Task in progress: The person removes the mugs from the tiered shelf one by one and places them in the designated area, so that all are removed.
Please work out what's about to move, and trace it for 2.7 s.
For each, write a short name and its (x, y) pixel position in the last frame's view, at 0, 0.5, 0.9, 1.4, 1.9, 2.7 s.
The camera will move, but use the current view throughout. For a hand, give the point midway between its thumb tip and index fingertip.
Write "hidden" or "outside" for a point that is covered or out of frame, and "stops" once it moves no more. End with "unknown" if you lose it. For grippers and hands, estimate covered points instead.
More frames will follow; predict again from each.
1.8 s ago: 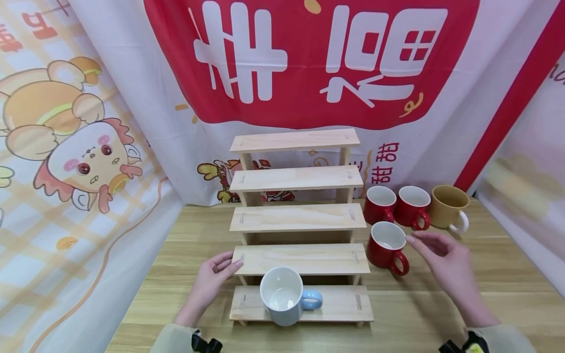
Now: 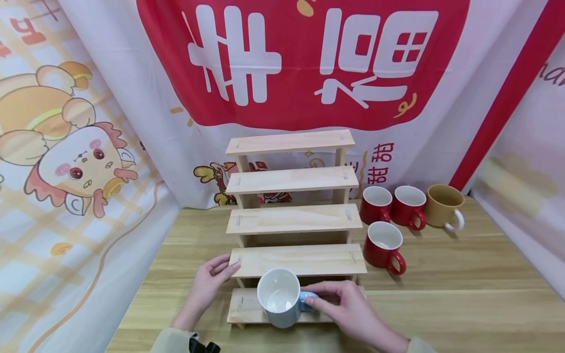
light blue mug: (281, 298) (281, 297) (285, 300) (316, 288) (372, 243) (433, 220)
right hand: (299, 296) (298, 296) (304, 297) (338, 286) (400, 251) (450, 228)

